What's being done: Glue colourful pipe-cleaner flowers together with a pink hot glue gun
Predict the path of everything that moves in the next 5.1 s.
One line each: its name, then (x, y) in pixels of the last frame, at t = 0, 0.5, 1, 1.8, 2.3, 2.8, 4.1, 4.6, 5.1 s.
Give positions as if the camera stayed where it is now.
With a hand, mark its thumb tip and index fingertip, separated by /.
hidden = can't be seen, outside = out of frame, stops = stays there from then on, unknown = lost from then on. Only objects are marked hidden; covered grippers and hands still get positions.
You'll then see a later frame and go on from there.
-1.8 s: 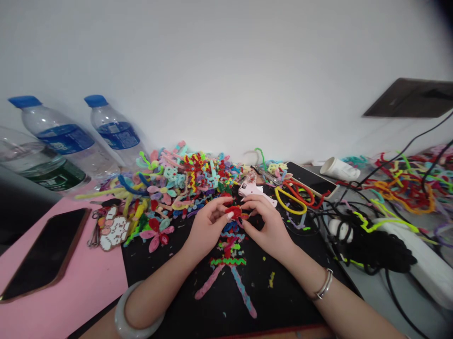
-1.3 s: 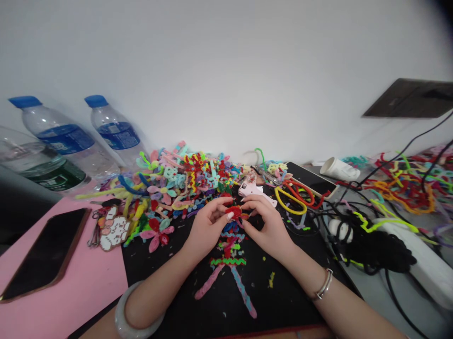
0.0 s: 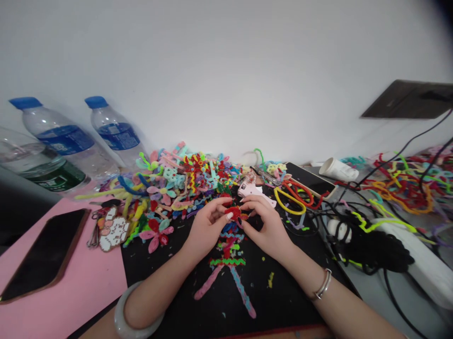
red pipe-cleaner flower: (234, 213) (234, 214) (234, 214) (234, 213) (234, 213) (234, 213) (234, 213) (235, 214) (241, 221)
left hand: (232, 214)/(232, 201) (232, 214)/(232, 201) (232, 214)/(232, 199) (233, 214)/(230, 195) (233, 213)/(227, 191) (232, 213)/(217, 185) (232, 213)/(205, 183) (233, 213)/(204, 184) (239, 220)/(215, 186)
right hand: (245, 220)/(240, 211) (245, 220)/(240, 211) (245, 220)/(240, 210) (244, 220)/(239, 210) (245, 221)/(239, 211) (245, 221)/(240, 210) (245, 220)/(240, 211) (245, 220)/(241, 211) (256, 214)/(242, 210)

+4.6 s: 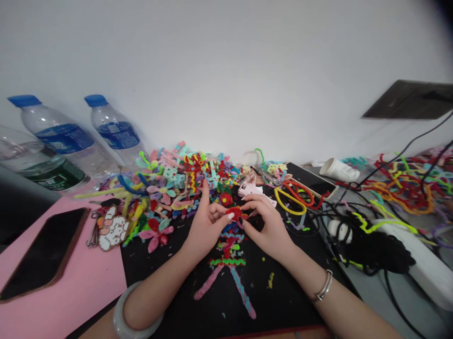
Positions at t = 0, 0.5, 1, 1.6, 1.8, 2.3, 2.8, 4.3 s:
red pipe-cleaner flower: (235, 214) (241, 221) (243, 224) (238, 216) (236, 215) (233, 211) (231, 210) (222, 199)
scissors with yellow and red handles: (283, 189) (283, 189) (283, 189) (283, 189) (283, 189) (283, 189) (282, 188) (252, 208)
left hand: (233, 213)/(204, 183) (239, 220)/(215, 185) (241, 224)/(220, 186) (235, 216)/(216, 184) (232, 214)/(216, 183) (230, 209)/(216, 185) (229, 209)/(215, 185) (213, 199)/(209, 194)
right hand: (246, 220)/(242, 211) (256, 215)/(242, 210) (255, 211)/(240, 203) (249, 216)/(241, 210) (248, 218)/(239, 213) (265, 200)/(265, 206) (288, 197)/(292, 185) (257, 219)/(257, 212)

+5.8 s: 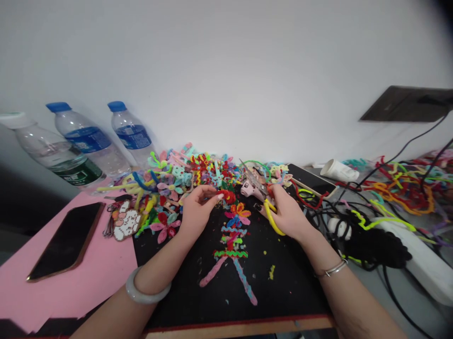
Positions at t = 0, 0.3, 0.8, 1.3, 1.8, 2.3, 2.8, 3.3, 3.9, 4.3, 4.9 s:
scissors with yellow and red handles: (263, 193) (255, 203) (254, 205) (253, 206) (254, 207) (262, 196) (252, 203) (252, 204) (253, 204) (253, 206) (261, 196)
right hand: (261, 207)/(269, 201) (258, 214)/(259, 205) (258, 217)/(258, 206) (257, 216)/(263, 212) (258, 217)/(267, 215) (260, 208)/(266, 200) (253, 215)/(255, 202) (254, 214)/(259, 206) (254, 216)/(260, 208) (257, 216)/(263, 211) (260, 208)/(265, 200)

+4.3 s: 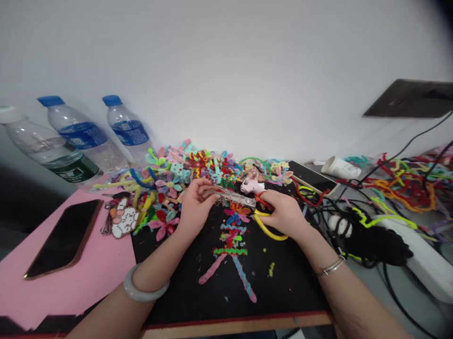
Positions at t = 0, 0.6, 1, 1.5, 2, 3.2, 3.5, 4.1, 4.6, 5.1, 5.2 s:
red pipe-cleaner flower: (224, 193) (225, 193) (227, 194) (227, 195) (225, 193) (224, 193) (225, 193) (224, 189) (222, 189) (219, 184) (220, 186)
scissors with yellow and red handles: (253, 203) (261, 194) (254, 199) (254, 199) (259, 194) (253, 202) (254, 203) (260, 191) (258, 192) (255, 193) (253, 195)
right hand: (257, 213)/(263, 209) (260, 205)/(265, 197) (254, 210)/(257, 199) (254, 209)/(259, 200) (258, 205)/(266, 201) (256, 211)/(262, 206) (256, 211)/(264, 209) (259, 203)/(268, 200) (260, 204)/(265, 200) (255, 207)/(262, 200) (253, 208)/(260, 201)

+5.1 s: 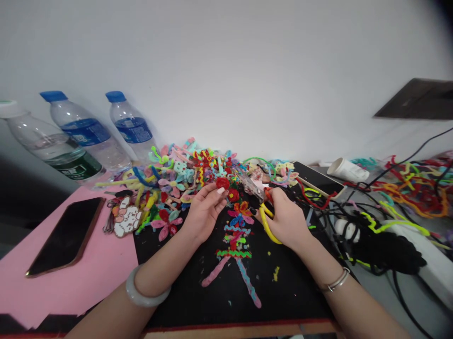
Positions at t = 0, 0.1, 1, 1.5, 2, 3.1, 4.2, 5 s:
red pipe-cleaner flower: (223, 185) (225, 186) (229, 192) (229, 190) (228, 190) (227, 189) (227, 187) (231, 194)

